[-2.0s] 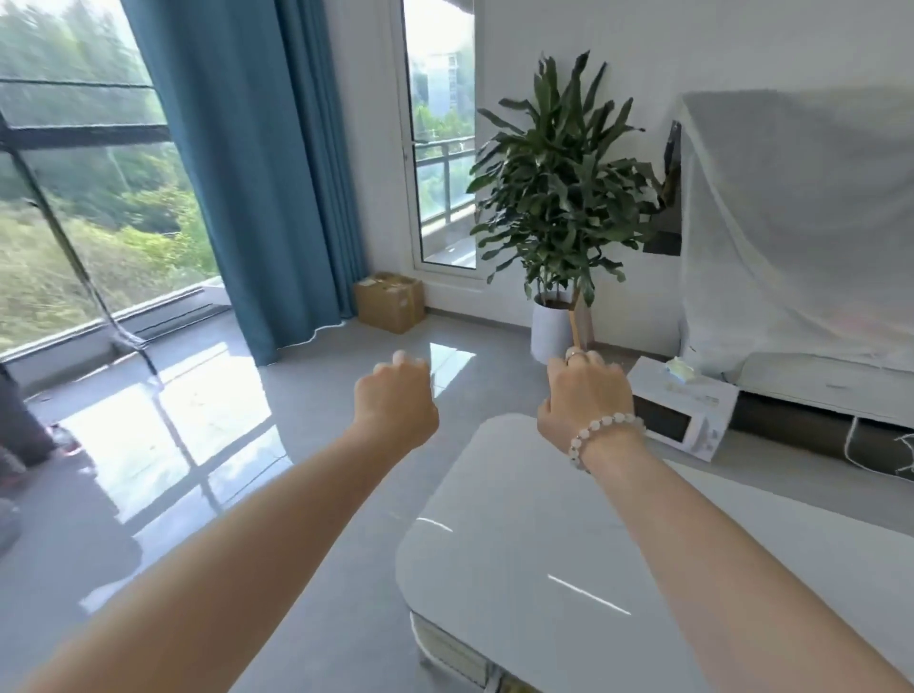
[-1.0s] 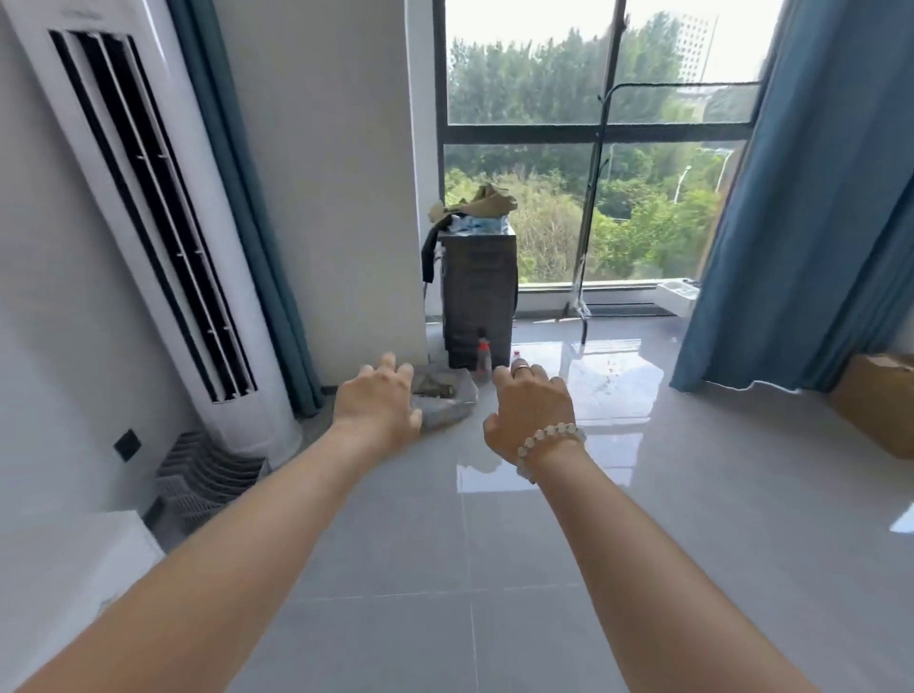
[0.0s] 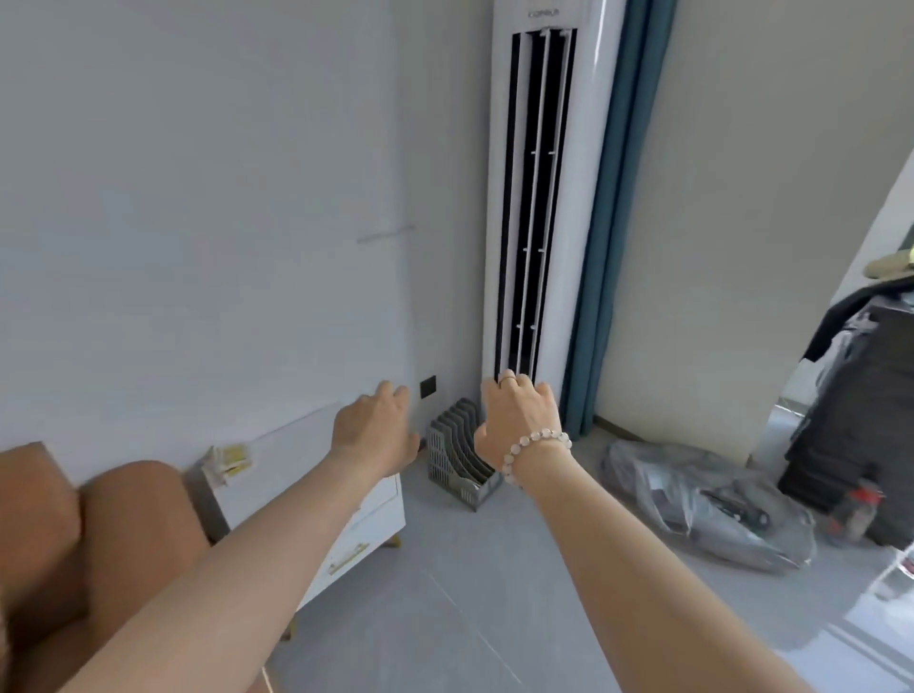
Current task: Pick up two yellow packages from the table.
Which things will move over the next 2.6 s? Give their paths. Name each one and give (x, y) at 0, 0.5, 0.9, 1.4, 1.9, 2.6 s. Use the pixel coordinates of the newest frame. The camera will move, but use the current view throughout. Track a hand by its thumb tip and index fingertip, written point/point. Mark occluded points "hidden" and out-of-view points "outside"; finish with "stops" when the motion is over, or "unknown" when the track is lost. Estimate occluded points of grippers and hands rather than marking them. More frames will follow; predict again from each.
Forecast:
left hand: (414, 419)/(402, 395) (298, 362)/(285, 346) (273, 351)/(258, 335) (269, 314)/(254, 303) (200, 360)/(187, 353) (203, 421)/(194, 424)
right hand: (479, 415)/(486, 387) (362, 351)/(362, 335) (339, 326)/(337, 317) (327, 293)/(324, 286) (255, 344)/(250, 340) (277, 405)/(278, 404)

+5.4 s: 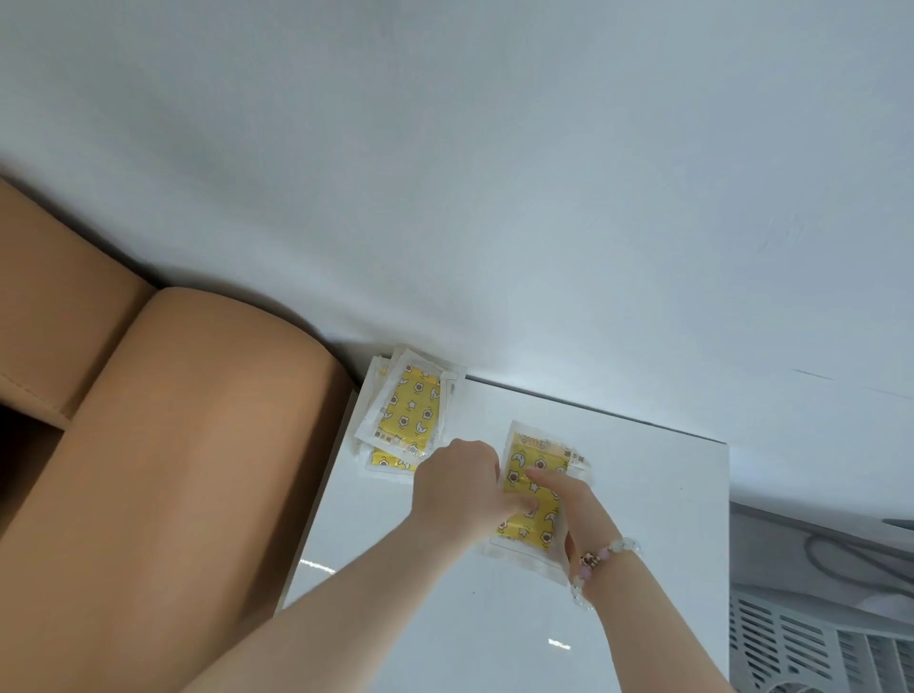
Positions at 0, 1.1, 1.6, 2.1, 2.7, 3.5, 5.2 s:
yellow patterned package: (410, 407) (414, 408) (438, 406) (535, 479) (558, 500) (568, 533) hidden
yellow patterned package: hidden hidden hidden (410, 403) (410, 403) (410, 398) (573, 496)
left hand: (538, 490)/(492, 490) (426, 413)/(376, 390) (443, 407)/(423, 416) (540, 473)/(520, 484) (538, 477)/(517, 496) (417, 412)/(371, 398) (575, 515)/(526, 485)

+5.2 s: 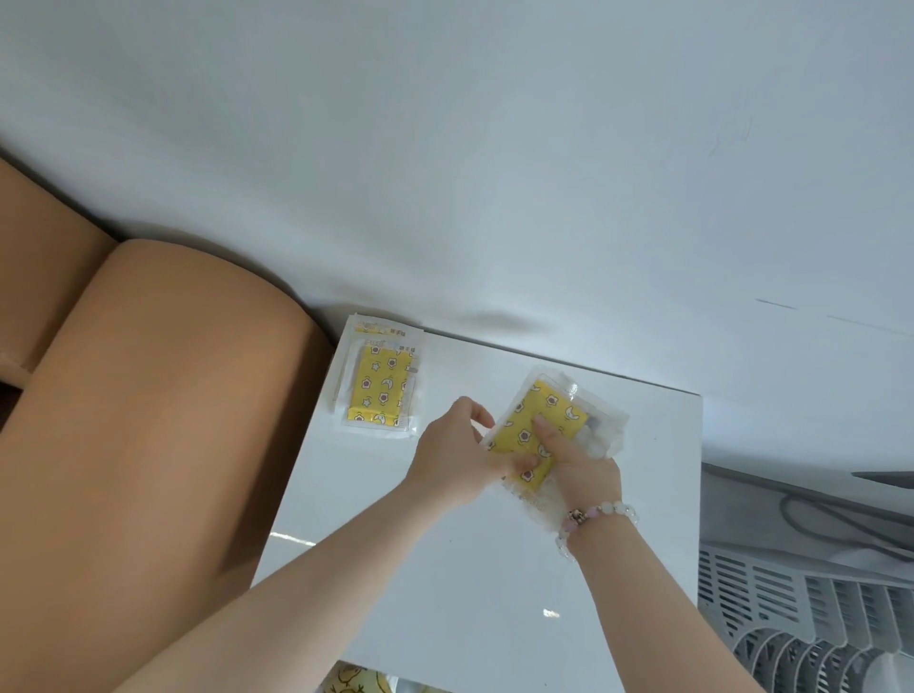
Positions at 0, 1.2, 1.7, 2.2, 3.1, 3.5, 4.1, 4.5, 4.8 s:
yellow patterned package: (540, 434) (530, 450) (542, 433) (581, 454) (794, 429) hidden hidden hidden hidden
yellow patterned package: (378, 383) (380, 374) (455, 412) (518, 441) (590, 328) hidden hidden hidden hidden
left hand: (542, 455)/(496, 429) (387, 372)/(375, 369) (463, 386)/(447, 370) (546, 459)/(525, 416) (602, 359)/(581, 319) unknown
right hand: (535, 421)/(544, 440) (520, 440)/(532, 449) (530, 420)/(539, 412) (545, 397)/(524, 440) (752, 355)/(711, 406) unknown

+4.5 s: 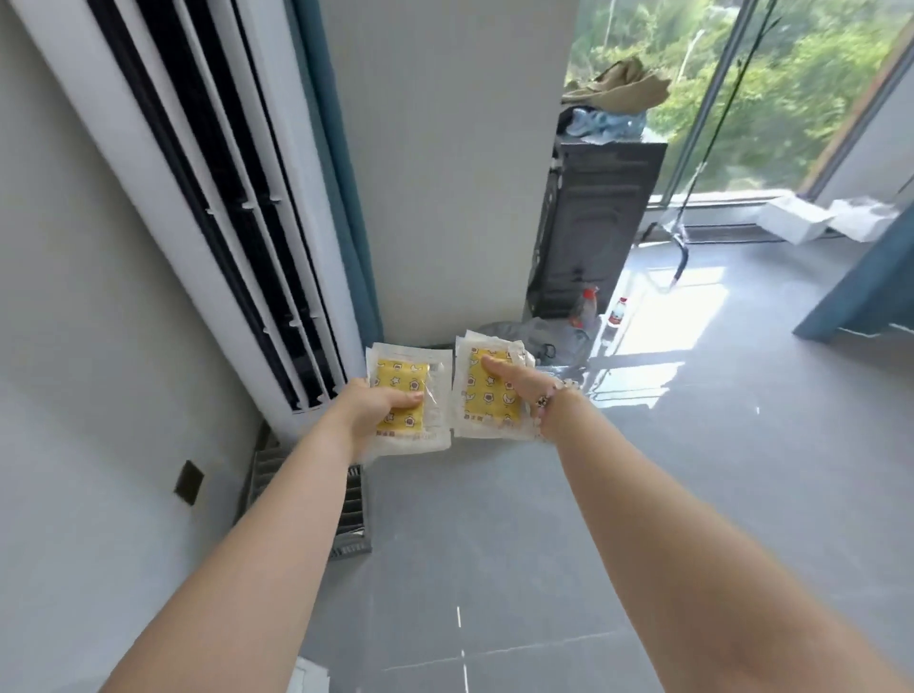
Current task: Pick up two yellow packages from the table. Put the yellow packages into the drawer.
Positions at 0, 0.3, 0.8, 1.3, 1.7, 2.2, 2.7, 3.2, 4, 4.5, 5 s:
yellow patterned package: (493, 387) (749, 388) outside outside outside hidden hidden hidden hidden hidden hidden
yellow patterned package: (406, 397) (619, 375) outside outside outside hidden hidden hidden hidden hidden hidden
left hand: (421, 400)/(424, 389) (639, 380)/(633, 370) outside outside outside unknown
right hand: (476, 357)/(474, 377) (717, 361)/(708, 375) outside outside outside unknown

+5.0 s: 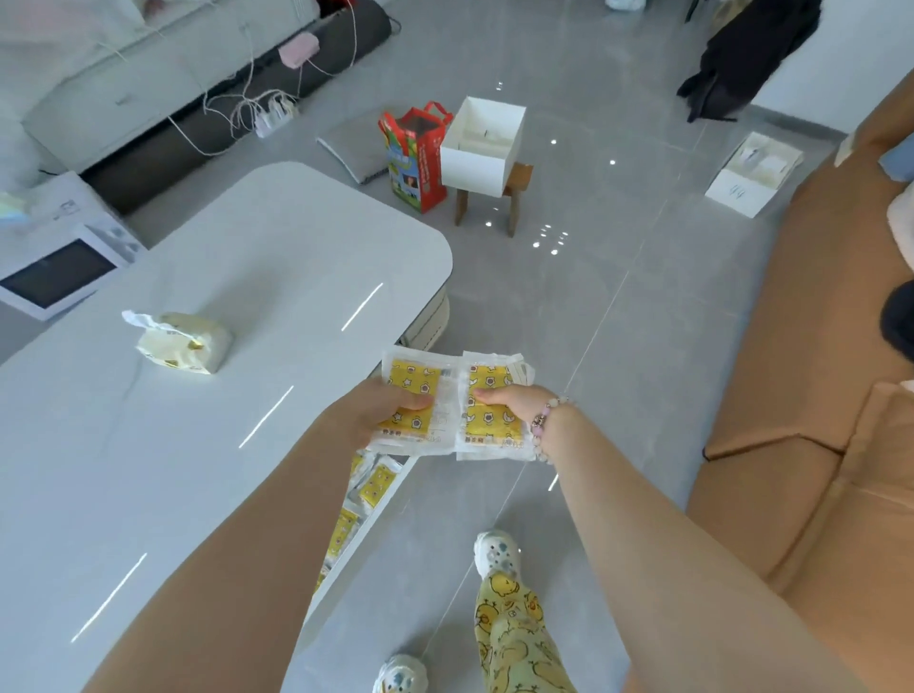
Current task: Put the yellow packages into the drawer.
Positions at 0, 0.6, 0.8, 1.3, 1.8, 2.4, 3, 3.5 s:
yellow patterned package: (494, 406) (447, 404) (429, 410) (400, 400) (389, 405) (384, 401) (385, 409) (379, 428)
yellow patterned package: (414, 400) (390, 429) (379, 439) (358, 447) (356, 433) (348, 435) (345, 446) (351, 453)
left hand: (433, 406)/(431, 399) (402, 423)/(395, 420) (389, 435)/(380, 435) (367, 445)/(362, 444) (364, 437)/(365, 427) (358, 441)/(356, 425) (354, 452)/(355, 438) (364, 460)/(363, 446)
right hand: (475, 387)/(496, 397) (428, 404)/(446, 418) (416, 414)/(438, 422) (393, 400)/(401, 401) (381, 397)/(388, 397) (373, 395)/(391, 373) (372, 396)/(400, 384) (350, 449)/(357, 430)

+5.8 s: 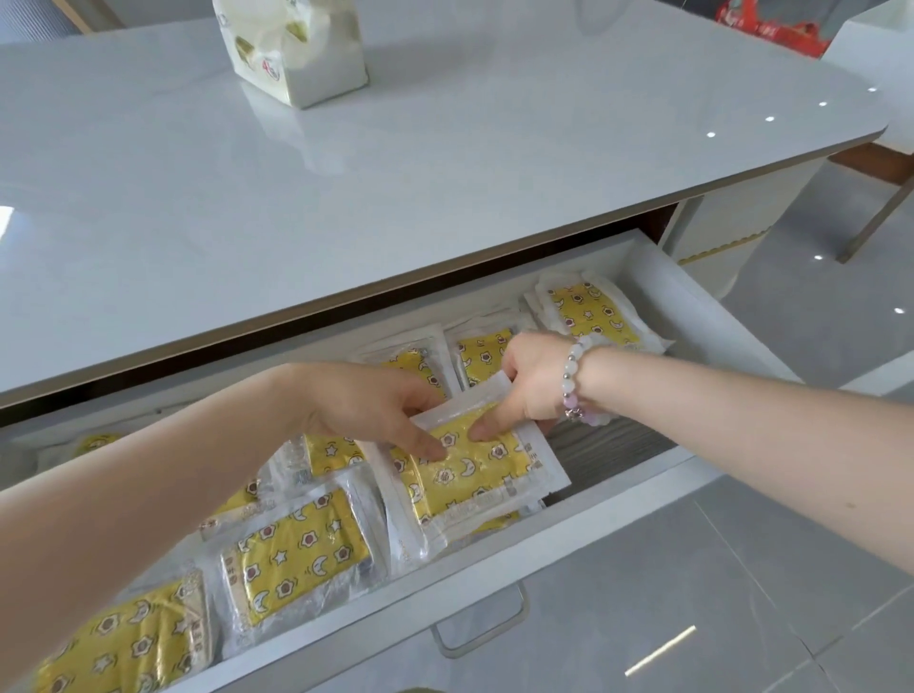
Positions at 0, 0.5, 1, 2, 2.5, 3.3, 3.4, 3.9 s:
yellow patterned package: hidden hidden hidden hidden hidden (588, 449) (585, 450) (608, 465)
yellow patterned package: (591, 314) (591, 314) (591, 314) (600, 323) (615, 292) (651, 286) (642, 290) (643, 295)
yellow patterned package: (466, 462) (459, 483) (460, 511) (459, 497) (459, 497) (459, 497) (459, 497) hidden
left hand: (448, 455)/(446, 452) (454, 478)/(429, 458) (462, 496)/(428, 453) (484, 381)/(448, 391) (571, 268)/(564, 306) (614, 426)/(591, 419) (619, 427)/(595, 408) (573, 414)/(595, 417)

